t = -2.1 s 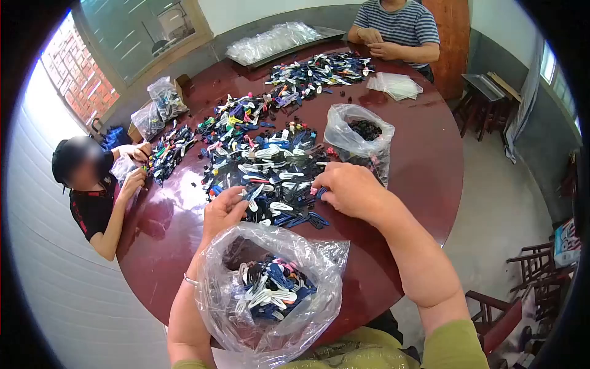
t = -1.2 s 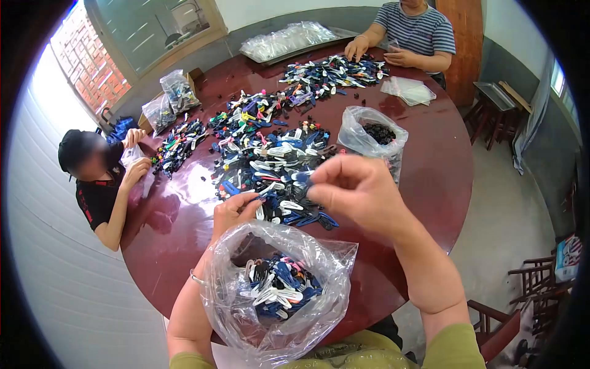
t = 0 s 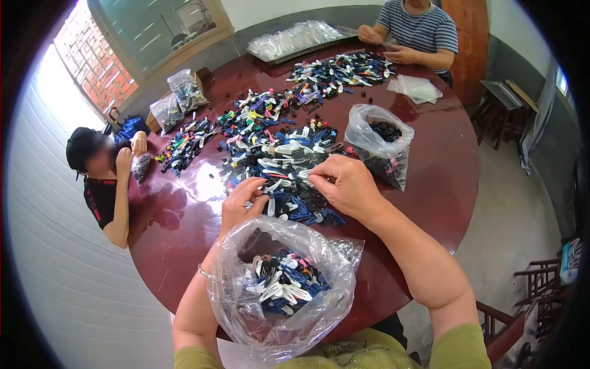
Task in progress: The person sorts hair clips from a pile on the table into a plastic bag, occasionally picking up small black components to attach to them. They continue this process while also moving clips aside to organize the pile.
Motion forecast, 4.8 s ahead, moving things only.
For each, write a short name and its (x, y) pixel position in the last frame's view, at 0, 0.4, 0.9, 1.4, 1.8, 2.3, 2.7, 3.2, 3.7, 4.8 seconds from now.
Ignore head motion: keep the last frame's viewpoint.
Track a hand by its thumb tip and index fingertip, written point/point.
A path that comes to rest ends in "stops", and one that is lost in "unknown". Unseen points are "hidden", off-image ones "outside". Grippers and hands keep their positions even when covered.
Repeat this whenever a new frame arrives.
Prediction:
white hair clip: (305, 174) (283, 243) hidden hidden hidden hidden hidden hidden hidden hidden
black hair clip: hidden hidden hidden (320, 194) (306, 218) hidden hidden hidden hidden hidden
left hand: (266, 198)/(262, 183) (273, 228)/(269, 193) (269, 212)/(267, 197) (265, 194)/(263, 186) (263, 194)/(262, 188) (259, 192)/(264, 189) (262, 199)/(264, 193) (271, 199)/(272, 191) (275, 200)/(271, 190) (263, 194)/(261, 193)
right hand: (313, 179)/(314, 177) (303, 237)/(307, 231) (342, 220)/(351, 207) (326, 196)/(331, 193) (315, 240)/(322, 231) (337, 207)/(341, 201) (329, 193)/(331, 191) (325, 195)/(330, 181) (320, 193)/(324, 185) (302, 246)/(301, 227)

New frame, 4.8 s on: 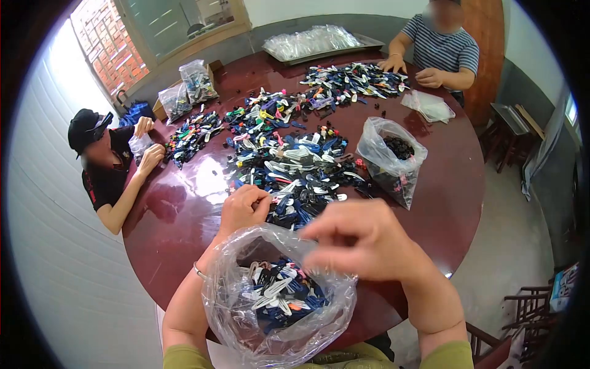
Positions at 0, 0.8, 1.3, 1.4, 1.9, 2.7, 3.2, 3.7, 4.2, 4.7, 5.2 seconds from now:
white hair clip: hidden hidden hidden hidden hidden (295, 198) (291, 206) (295, 175) hidden hidden hidden
left hand: (268, 198)/(265, 198) (272, 214)/(268, 202) (274, 221)/(270, 201) (275, 218)/(271, 200) (272, 222)/(265, 195) (279, 206)/(277, 194) (272, 212)/(268, 194) (268, 214)/(269, 201) (268, 211)/(269, 200) (262, 209)/(266, 201) (267, 207)/(266, 202)
right hand: (309, 262)/(310, 241) (329, 181)/(330, 181) (310, 193)/(307, 186) (304, 197)/(302, 186) (299, 205)/(303, 199) (307, 200)/(308, 188) (301, 207)/(304, 201) (306, 191)/(306, 186) (299, 203)/(299, 196) (308, 188)/(310, 187) (298, 202)/(298, 192)

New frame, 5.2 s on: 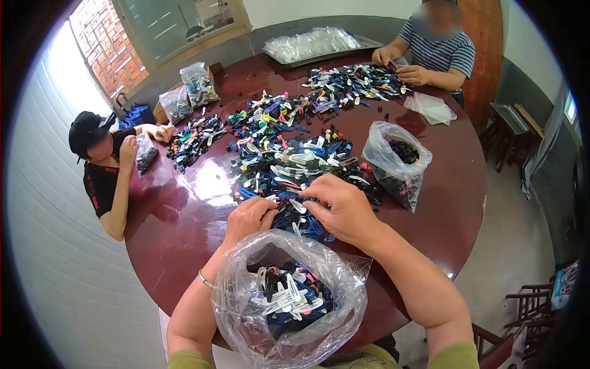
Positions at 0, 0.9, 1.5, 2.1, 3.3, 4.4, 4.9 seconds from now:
white hair clip: hidden hidden (297, 204) (297, 240) hidden hidden hidden
right hand: (306, 207)/(306, 198) (307, 194)/(312, 195) (307, 210)/(311, 206) (316, 246)/(321, 239) (328, 185)/(327, 183) (310, 201)/(316, 200) (307, 254)/(307, 245)

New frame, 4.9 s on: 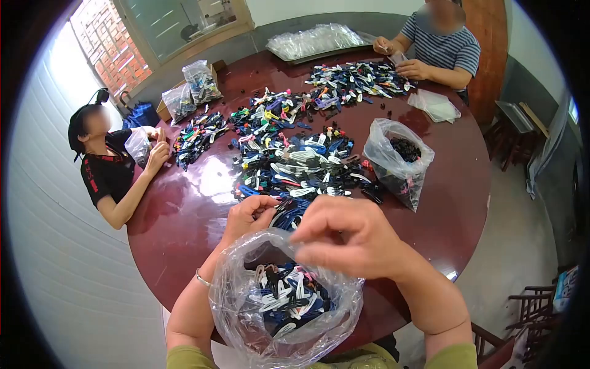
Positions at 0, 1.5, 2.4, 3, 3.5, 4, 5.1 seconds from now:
pale grey hair clip: hidden hidden (319, 221) (318, 220) (308, 268) (294, 325) (294, 325)
left hand: (273, 211)/(274, 202) (279, 215)/(276, 208) (276, 216)/(273, 210) (277, 214)/(273, 208) (276, 213)/(275, 203) (283, 218)/(284, 208) (280, 214)/(279, 210)
right hand: (302, 254)/(303, 244) (303, 231)/(316, 221) (300, 260)/(300, 252) (326, 217)/(326, 213) (297, 268)/(300, 260) (298, 215)/(299, 209) (305, 213)/(310, 208)

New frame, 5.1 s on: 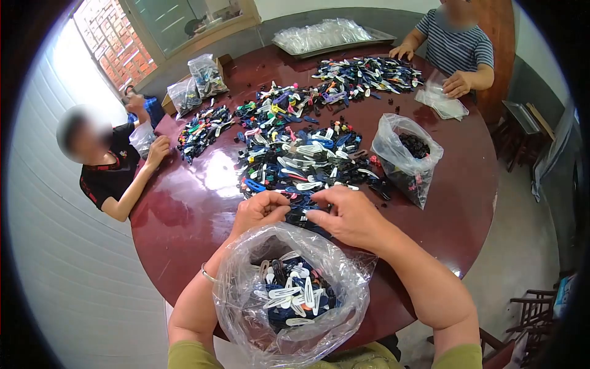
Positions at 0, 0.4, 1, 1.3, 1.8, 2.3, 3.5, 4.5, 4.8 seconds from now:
right hand: (312, 208)/(316, 203) (318, 199)/(320, 196) (311, 208)/(316, 205) (308, 220)/(309, 220) (325, 204)/(330, 191) (331, 190)/(335, 186) (335, 198)/(338, 197) (328, 208)/(332, 203) (329, 210)/(334, 205)

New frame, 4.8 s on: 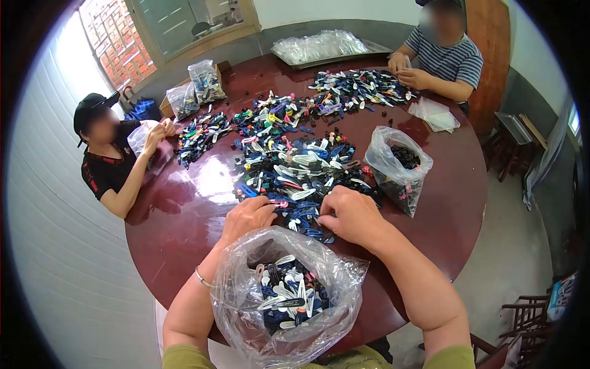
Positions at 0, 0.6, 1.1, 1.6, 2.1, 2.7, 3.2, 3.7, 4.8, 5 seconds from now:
blue hair clip: hidden hidden (302, 214) (303, 233) hidden hidden hidden hidden hidden hidden
right hand: (323, 217)/(328, 212) (307, 245)/(306, 237) (310, 216)/(312, 210) (318, 232)/(328, 232) (313, 209)/(316, 201) (313, 212)/(314, 199) (313, 212)/(316, 200) (320, 209)/(319, 205) (314, 213)/(314, 207) (317, 205)/(317, 202)

